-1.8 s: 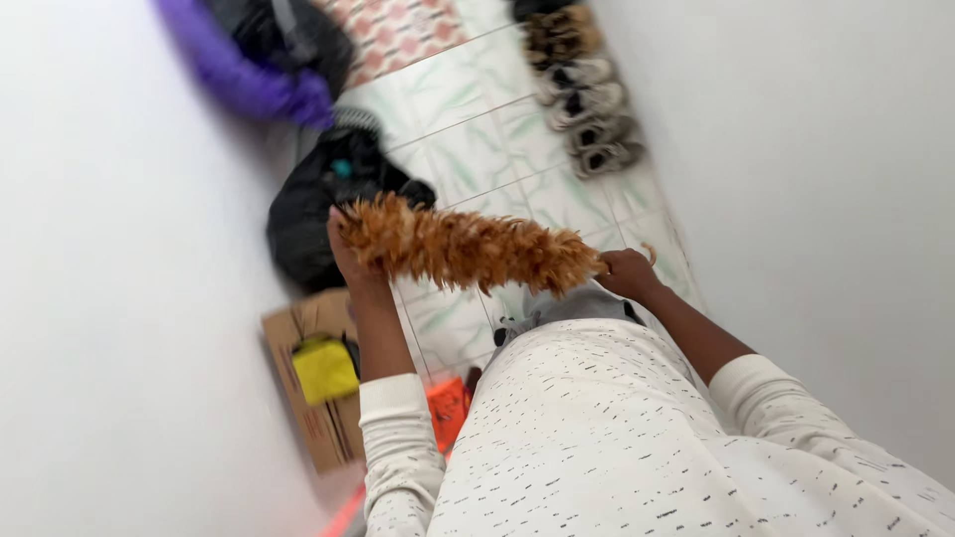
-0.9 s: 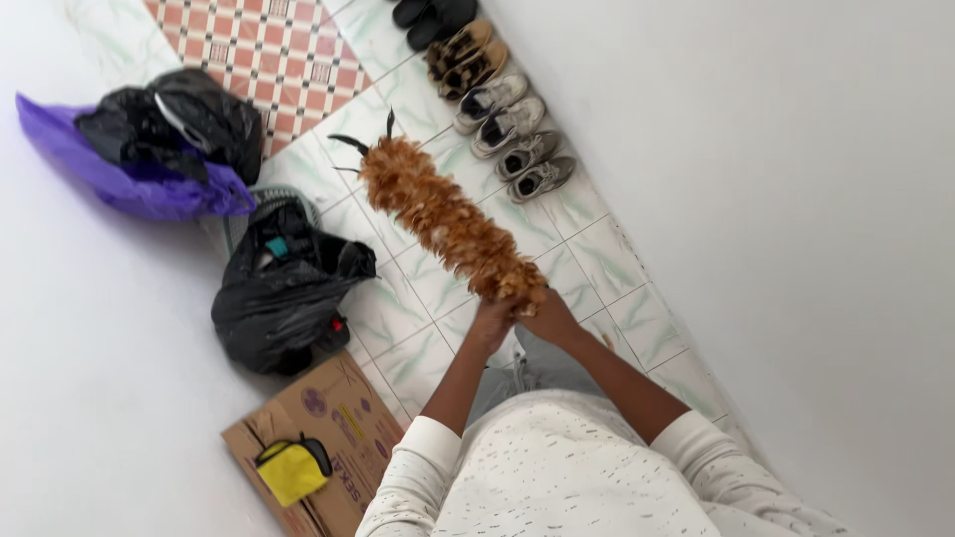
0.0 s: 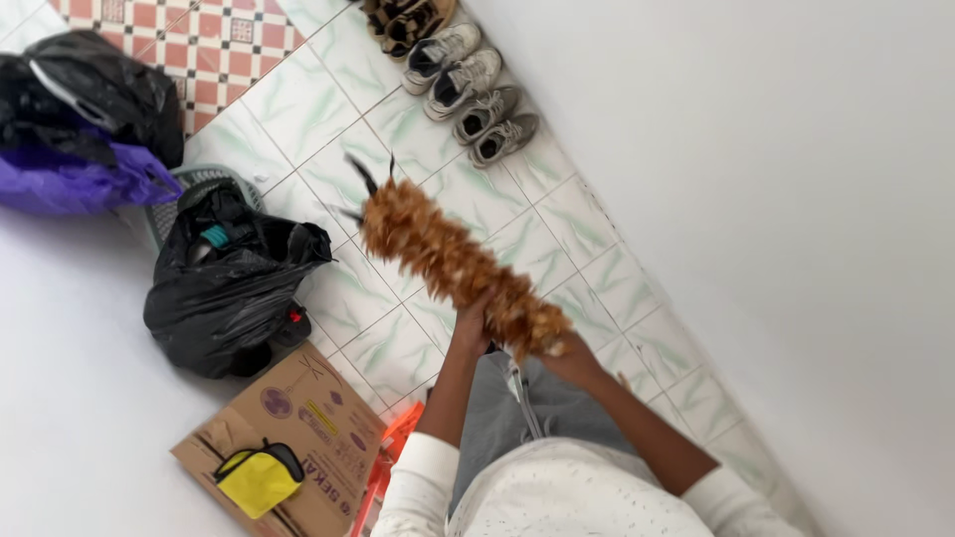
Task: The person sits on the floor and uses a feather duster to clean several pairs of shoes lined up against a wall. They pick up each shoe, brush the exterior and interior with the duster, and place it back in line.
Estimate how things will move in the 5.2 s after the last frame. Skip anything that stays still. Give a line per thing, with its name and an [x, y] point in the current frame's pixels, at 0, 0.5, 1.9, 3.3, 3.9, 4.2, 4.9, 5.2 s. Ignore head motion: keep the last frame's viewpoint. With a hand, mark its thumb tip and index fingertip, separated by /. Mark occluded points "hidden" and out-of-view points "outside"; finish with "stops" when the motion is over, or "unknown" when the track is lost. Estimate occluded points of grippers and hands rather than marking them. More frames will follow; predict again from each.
brown feather duster: [470, 274] [513, 307] [544, 204] [526, 187] [505, 198] [555, 195] [611, 183] [592, 184]
grey sneaker: [504, 140] [504, 140] [504, 140] [501, 214] [480, 239] [500, 225] [530, 216] [523, 212]
left hand: [494, 290]/[495, 277] [483, 277]/[494, 268] [557, 211]/[560, 194] [513, 267]/[499, 267] [507, 296]/[495, 304] [514, 289]/[508, 293] [527, 284]/[522, 288] [531, 285]/[515, 286]
right hand: [534, 353]/[533, 333] [550, 373]/[550, 362] [576, 265]/[579, 253] [602, 231]/[619, 232] [596, 233]/[601, 225] [613, 250]/[618, 244] [621, 250]/[625, 251] [621, 254]/[623, 252]

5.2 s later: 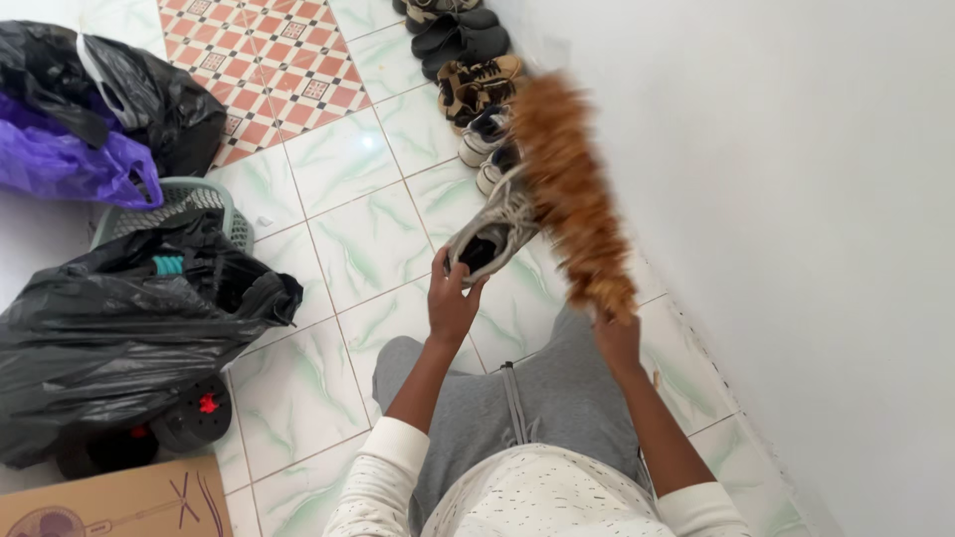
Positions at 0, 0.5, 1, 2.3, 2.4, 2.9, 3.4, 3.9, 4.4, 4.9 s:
brown feather duster: [576, 206] [589, 189] [492, 230] [507, 157] [487, 145] [479, 179] [512, 213] [538, 205] [509, 194] [493, 223]
grey sneaker: [497, 230] [502, 218] [499, 206] [465, 213] [461, 210] [443, 229] [453, 237] [465, 233] [448, 231] [458, 218]
left hand: [487, 276]/[467, 273] [487, 265]/[473, 281] [489, 276]/[468, 285] [470, 257]/[452, 252] [468, 254]/[448, 249] [458, 255]/[438, 252] [439, 263]/[443, 262] [443, 265]/[446, 263] [445, 268]/[428, 260] [442, 259]/[426, 264]
right hand: [598, 302]/[601, 308] [604, 298]/[607, 304] [577, 297]/[584, 289] [544, 224]/[555, 240] [534, 227]/[547, 244] [551, 251]/[558, 248] [572, 259]/[597, 275] [580, 265]/[602, 281] [583, 275]/[589, 265] [576, 289]/[580, 285]

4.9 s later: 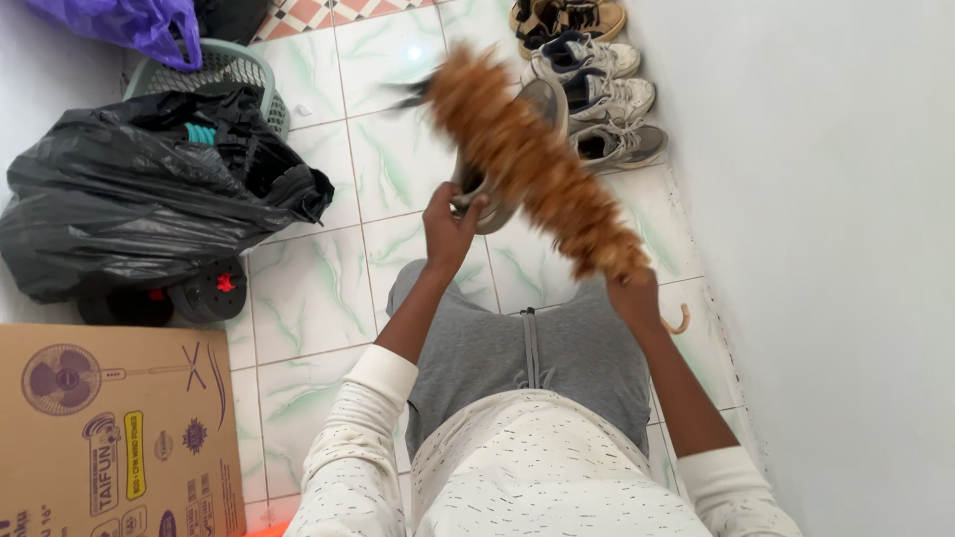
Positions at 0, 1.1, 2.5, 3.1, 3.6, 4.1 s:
brown feather duster: [540, 172] [478, 183] [541, 180] [557, 122] [520, 200] [512, 213]
grey sneaker: [510, 157] [509, 141] [493, 199] [512, 204] [465, 192] [505, 153]
left hand: [483, 197]/[465, 199] [468, 193]/[484, 187] [455, 202]/[487, 208] [528, 258]/[516, 249] [507, 237]/[491, 218] [495, 239]/[482, 234]
right hand: [609, 259]/[613, 256] [568, 270]/[570, 269] [604, 263]/[613, 268] [574, 224]/[577, 222] [559, 302]/[565, 293] [587, 274]/[598, 262]

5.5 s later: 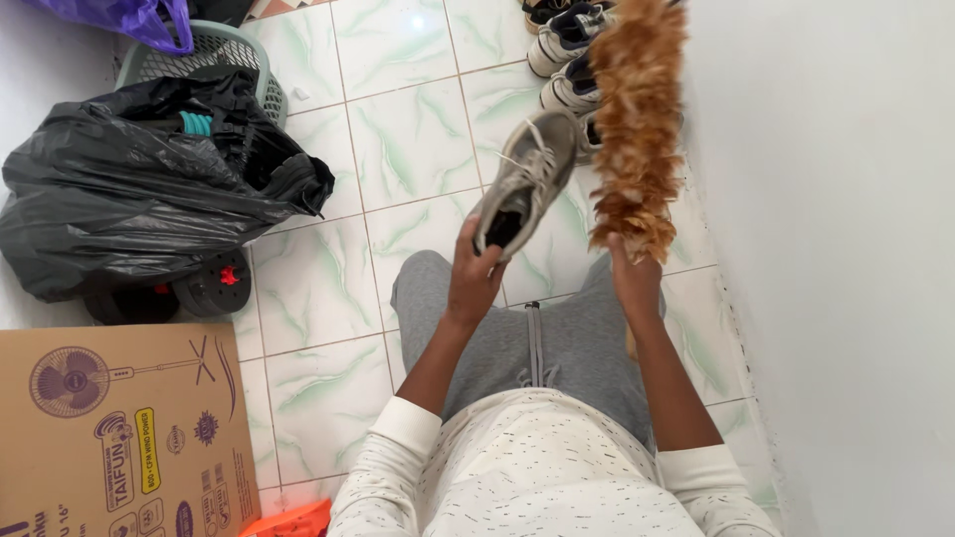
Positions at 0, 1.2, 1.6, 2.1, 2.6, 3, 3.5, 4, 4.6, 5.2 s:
brown feather duster: [639, 134] [655, 115] [513, 166] [487, 161] [458, 235] [457, 238] [475, 202] [539, 148] [561, 136] [475, 230]
grey sneaker: [527, 182] [551, 203] [501, 223] [514, 170] [490, 177] [493, 172] [501, 160] [501, 209] [509, 200] [503, 189]
left hand: [508, 255]/[497, 258] [520, 245]/[538, 247] [508, 233]/[494, 220] [519, 234]/[472, 206] [484, 231]/[470, 205] [493, 234]/[448, 196] [462, 235]/[464, 228] [466, 238]/[497, 234] [477, 231]/[516, 230] [479, 215]/[515, 214]
right hand: [602, 246]/[613, 262] [580, 241]/[589, 226] [585, 276]/[585, 257] [579, 251]/[584, 240] [574, 272]/[582, 264] [584, 273]/[592, 272] [583, 263]/[597, 252] [601, 246]/[610, 242] [597, 246]/[601, 262] [587, 298]/[594, 288]

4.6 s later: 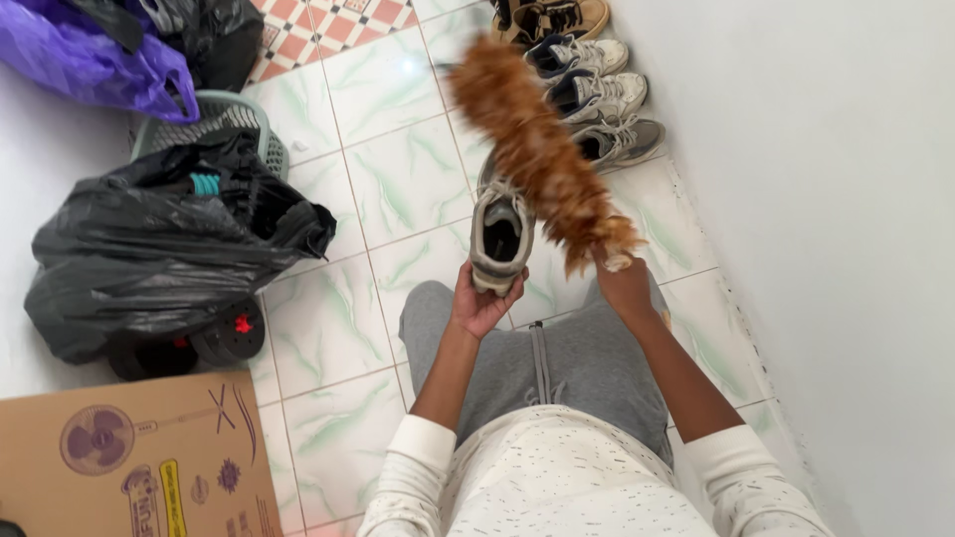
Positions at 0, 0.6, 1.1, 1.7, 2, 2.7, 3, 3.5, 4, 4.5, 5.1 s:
brown feather duster: [546, 160] [472, 256] [480, 256] [522, 184] [510, 200] [493, 144] [514, 106] [448, 73] [506, 71] [550, 59] [491, 110]
grey sneaker: [501, 224] [494, 214] [473, 198] [491, 237] [504, 259] [482, 212] [493, 200] [469, 164] [470, 150] [481, 145] [472, 175]
left hand: [474, 256]/[512, 252] [473, 241]/[509, 237] [441, 236]/[480, 229] [471, 252]/[512, 243] [480, 262]/[525, 260] [455, 229]/[500, 222] [464, 229]/[498, 227] [445, 186]/[488, 179] [456, 190]/[473, 188] [479, 196]/[453, 182] [486, 214]/[435, 174]
right hand: [592, 261]/[599, 277] [586, 312]/[593, 302] [593, 300]/[598, 288] [579, 261]/[579, 259] [575, 226]/[572, 232] [577, 224]/[582, 217] [575, 204]/[571, 206] [552, 153]/[552, 154] [577, 149]/[592, 142] [592, 165]/[603, 181] [588, 183]/[590, 180]

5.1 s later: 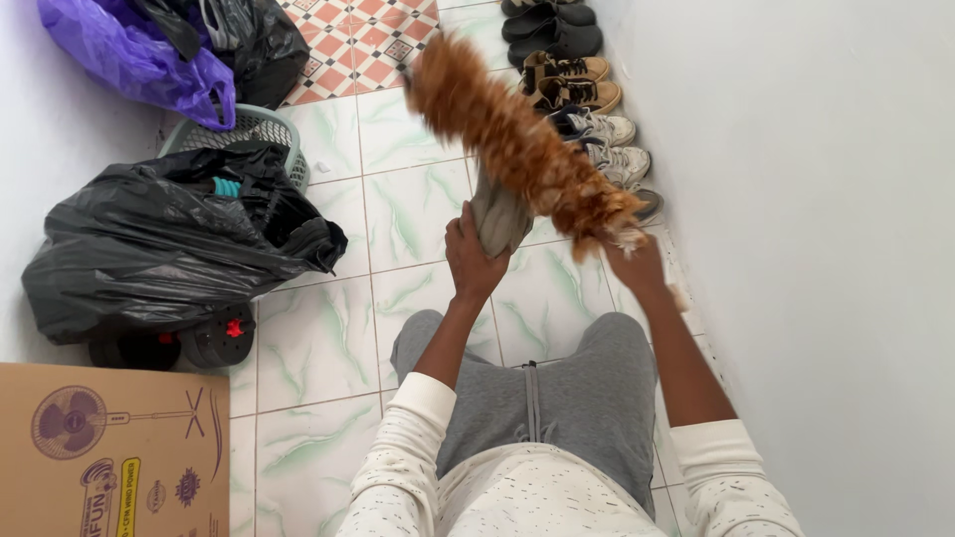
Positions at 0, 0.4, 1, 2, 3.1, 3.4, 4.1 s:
brown feather duster: [525, 154] [520, 186] [552, 139] [642, 157] [592, 171] [583, 193] [596, 207]
grey sneaker: [500, 209] [508, 236] [503, 211] [544, 231] [621, 270] stops
grey sneaker: [639, 206] [639, 206] [639, 206] [639, 206] [639, 206] [639, 206] [597, 206]
left hand: [507, 248]/[466, 203] [508, 260]/[485, 211] [465, 234]/[508, 243] [497, 260]/[538, 278] [587, 292]/[549, 279] [580, 294]/[554, 276] [577, 244]/[543, 241]
right hand: [607, 232]/[608, 230] [604, 244]/[609, 238] [611, 241]/[612, 253] [629, 259]/[624, 269] [601, 271]/[605, 267] [597, 281]/[599, 277] [595, 282]/[600, 284]

